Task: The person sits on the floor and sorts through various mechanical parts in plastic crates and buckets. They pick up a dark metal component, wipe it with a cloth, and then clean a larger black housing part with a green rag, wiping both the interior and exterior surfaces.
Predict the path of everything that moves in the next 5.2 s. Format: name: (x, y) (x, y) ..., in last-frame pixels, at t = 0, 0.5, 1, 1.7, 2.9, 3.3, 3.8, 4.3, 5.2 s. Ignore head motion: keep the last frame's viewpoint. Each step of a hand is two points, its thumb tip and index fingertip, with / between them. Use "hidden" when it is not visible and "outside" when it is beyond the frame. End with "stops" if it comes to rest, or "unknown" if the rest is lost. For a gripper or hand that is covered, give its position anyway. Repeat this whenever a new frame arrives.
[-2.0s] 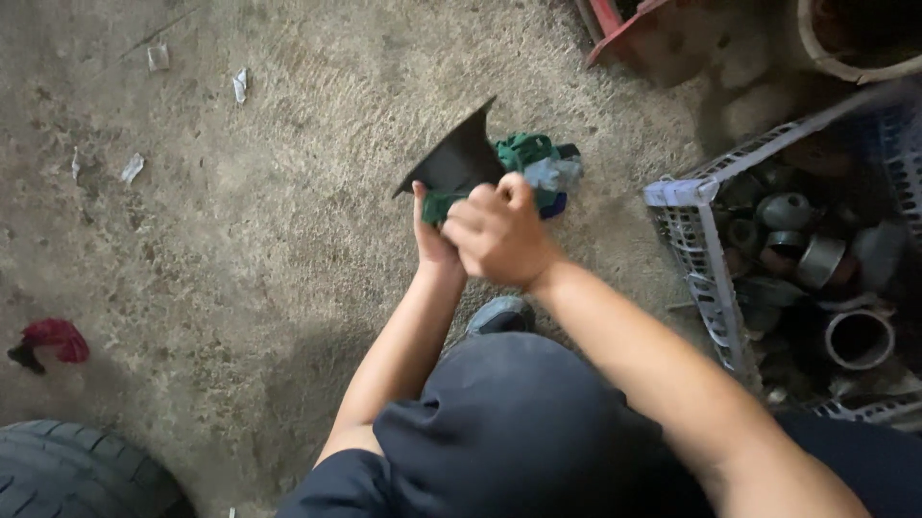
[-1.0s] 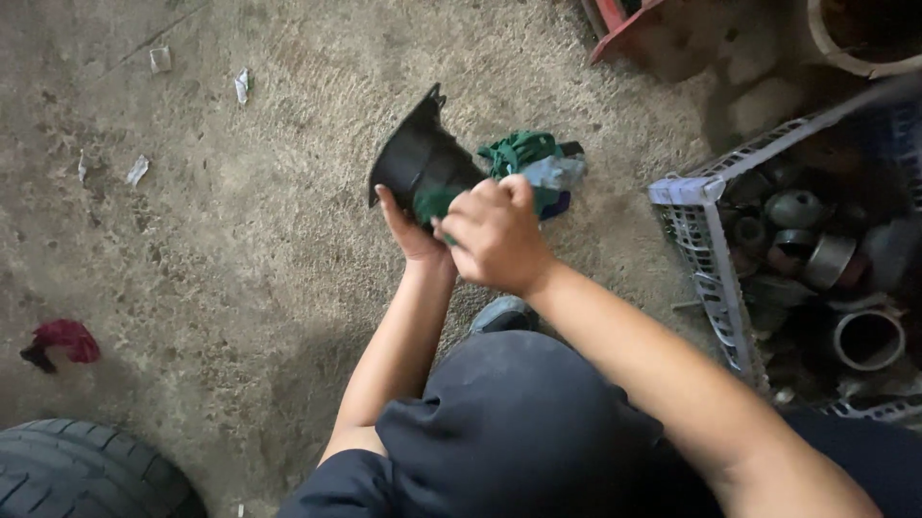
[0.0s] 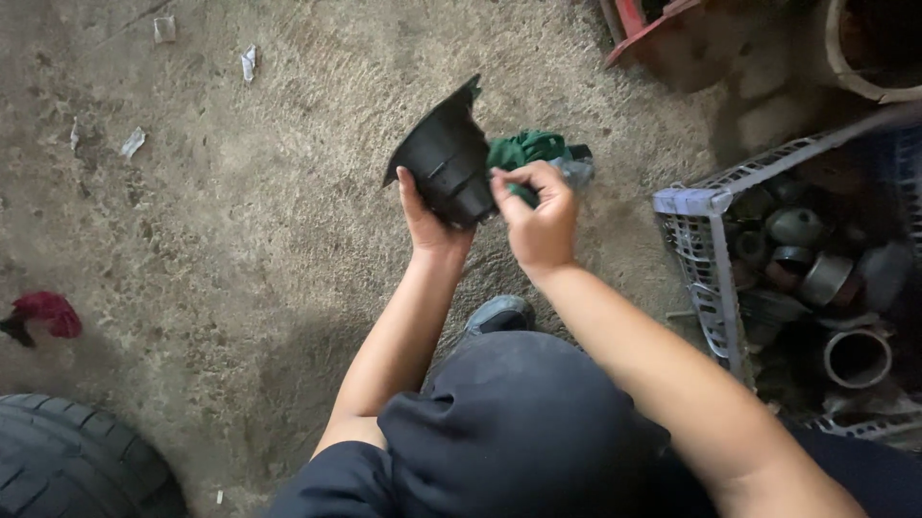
black metal housing: (445, 161) (455, 155) (433, 180) (468, 194) (479, 196) (471, 186) (468, 192) (465, 194) (450, 187)
small green rag: (516, 189) (471, 196) (502, 190) (554, 124) (589, 112) (528, 165) (517, 177) (528, 157) hidden
left hand: (397, 172)/(443, 144) (416, 181)/(454, 168) (372, 204)/(431, 142) (472, 241)/(443, 153) (489, 247)/(453, 158) (489, 229)/(442, 159) (479, 238)/(438, 172) (479, 240)/(424, 172) (471, 238)/(432, 179)
right hand: (499, 179)/(499, 183) (481, 213)/(482, 207) (512, 185)/(512, 184) (563, 133)/(555, 104) (588, 108)/(592, 90) (530, 170)/(531, 160) (513, 193)/(515, 191) (536, 160)/(540, 151) (456, 203)/(454, 201)

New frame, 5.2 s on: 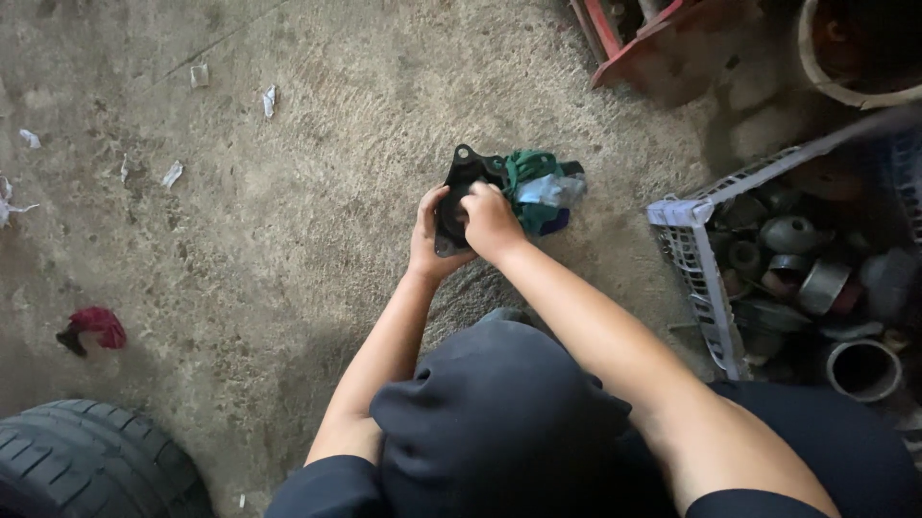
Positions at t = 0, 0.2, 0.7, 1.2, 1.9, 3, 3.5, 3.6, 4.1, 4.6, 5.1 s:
right hand: (467, 211)/(465, 210) (472, 223)/(469, 223) (467, 205)/(465, 194) (483, 199)/(483, 199) (472, 200)/(473, 201) (476, 206)/(478, 206) (481, 200)/(483, 202) (474, 209)/(474, 209) (477, 204)/(476, 205) (479, 211)/(478, 212) (479, 207)/(473, 204)

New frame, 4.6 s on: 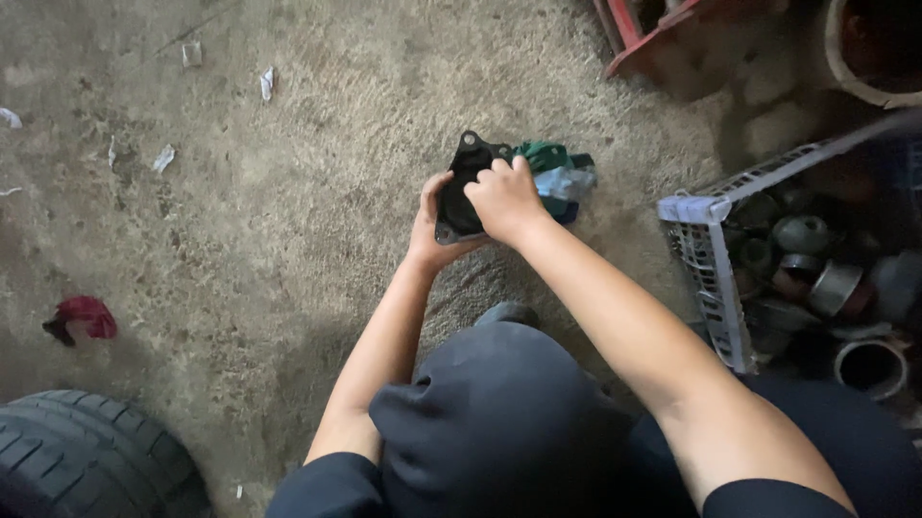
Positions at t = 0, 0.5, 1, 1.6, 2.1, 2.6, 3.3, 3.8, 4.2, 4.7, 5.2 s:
black metal housing: (460, 190) (462, 189) (482, 195) (484, 200) (472, 176) (481, 178) (466, 183) (478, 181) (475, 190) (451, 180) (451, 167)
small green rag: hidden hidden (510, 127) (502, 160) hidden hidden (470, 207) (463, 219) (535, 162) (496, 209) (497, 193)
left hand: (492, 238)/(447, 175) (489, 239)/(447, 176) (487, 243)/(455, 180) (495, 243)/(461, 178) (489, 227)/(443, 173) (485, 232)/(450, 170) (493, 231)/(444, 176) (488, 232)/(447, 171) (492, 235)/(444, 173) (471, 221)/(418, 163) (461, 182)/(422, 149)
right hand: (480, 203)/(479, 204) (480, 199)/(474, 196) (520, 124)/(521, 113) (518, 151)/(522, 144) (456, 236)/(453, 225) (461, 239)/(451, 233) (479, 215)/(474, 206) (482, 245)/(473, 238) (545, 192)/(535, 184) (495, 212)/(504, 203) (489, 198)/(500, 190)

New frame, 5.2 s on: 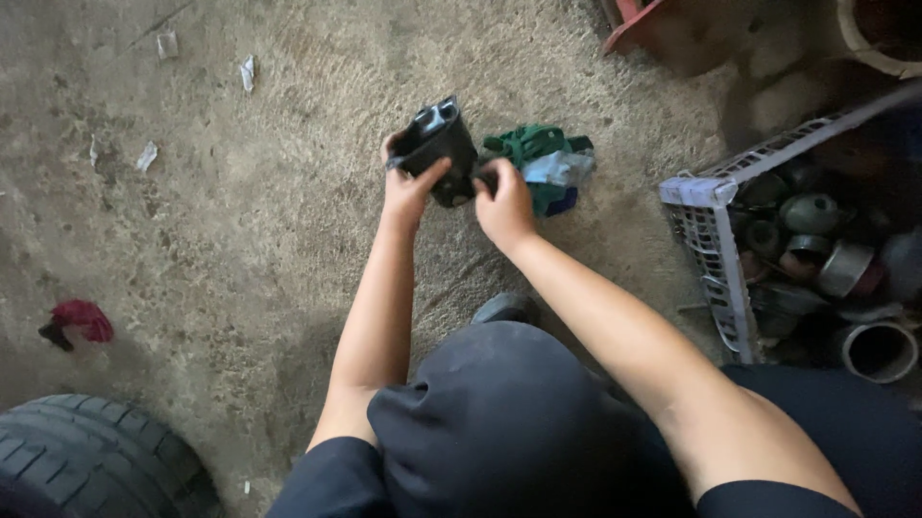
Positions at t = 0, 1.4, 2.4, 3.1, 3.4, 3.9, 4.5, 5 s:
black metal housing: (436, 150) (443, 138) (445, 143) (447, 141) (445, 140) (446, 141) (442, 138) (438, 122)
small green rag: (486, 176) (488, 158) (484, 167) (492, 166) (487, 143) (490, 174) hidden hidden
bundle of green and blue rags: (547, 165) (547, 165) (547, 165) (547, 165) (547, 165) (476, 211) (443, 185) (382, 216)
left hand: (448, 165)/(406, 131) (467, 139)/(406, 117) (460, 142)/(395, 123) (461, 137)/(394, 120) (463, 133)/(388, 121) (462, 134)/(386, 120) (456, 132)/(388, 113) (447, 111)/(387, 104)
right hand: (477, 181)/(489, 172) (484, 191)/(481, 184) (477, 189)/(487, 183) (490, 175)/(496, 171) (494, 107)/(499, 105) (498, 185)/(501, 169) (514, 152)/(524, 125) (476, 182)/(486, 158)

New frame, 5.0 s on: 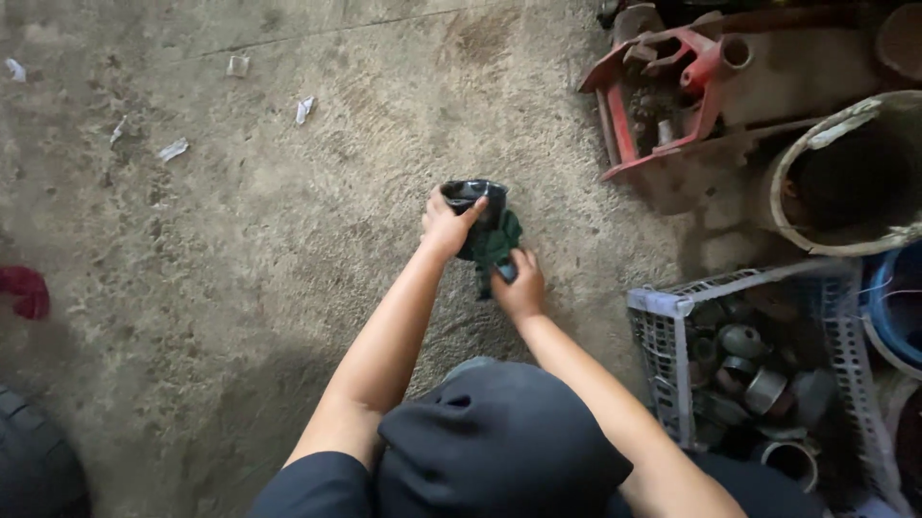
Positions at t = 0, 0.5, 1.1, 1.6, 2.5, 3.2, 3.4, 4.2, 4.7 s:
black metal housing: (474, 210) (471, 219) (475, 220) (471, 212) (449, 227) (438, 270) (427, 279) (412, 282) (538, 212)
bundle of green and blue rags: (498, 250) (507, 204) (510, 214) (504, 234) (484, 242) (458, 234) (445, 251) (429, 239) (592, 209)
left hand: (486, 204)/(435, 185) (486, 205)/(441, 187) (485, 208)/(442, 188) (488, 209)/(444, 190) (438, 180)/(425, 182) (416, 270)/(413, 271) (410, 281)/(409, 281) (382, 285)/(374, 269) (535, 245)/(499, 163)
right hand: (495, 265)/(509, 247) (507, 228)/(516, 218) (507, 231)/(518, 220) (501, 252)/(511, 240) (483, 260)/(496, 247) (460, 250)/(467, 238) (454, 282)/(461, 262) (439, 260)/(443, 248) (580, 220)/(565, 194)

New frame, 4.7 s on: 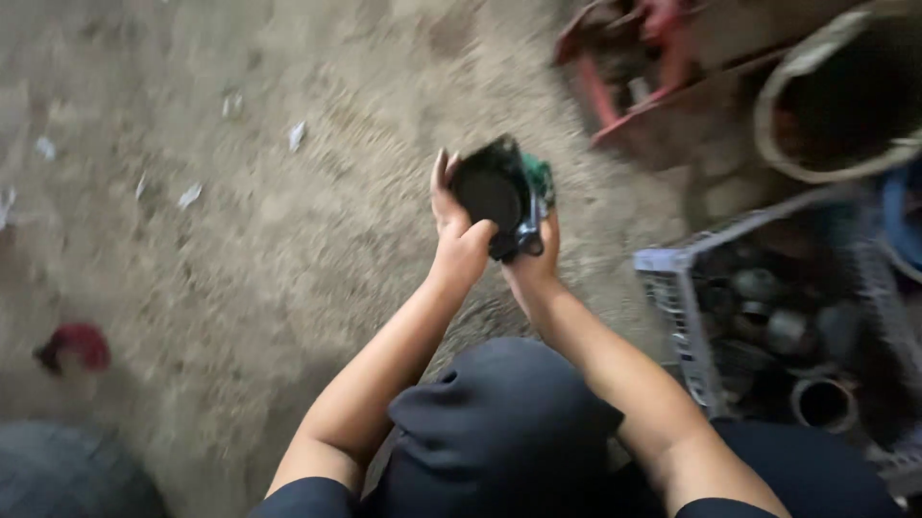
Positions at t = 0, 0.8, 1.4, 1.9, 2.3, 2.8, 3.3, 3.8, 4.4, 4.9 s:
black metal housing: (493, 196) outside outside outside (886, 135) (816, 96) (907, 165) (819, 124) (823, 128) (885, 190)
bundle of green and blue rags: (537, 184) outside outside outside outside outside outside outside outside outside
left hand: (489, 226)/(441, 153) outside (829, 191)/outside (859, 175)/outside (800, 145)/(906, 94) (742, 138)/(826, 78) (799, 174)/(882, 118) (725, 145)/(814, 48) (730, 139)/(786, 86) (792, 182)/(850, 139)
right hand: (538, 199)/(522, 177) outside outside outside outside outside outside outside outside outside

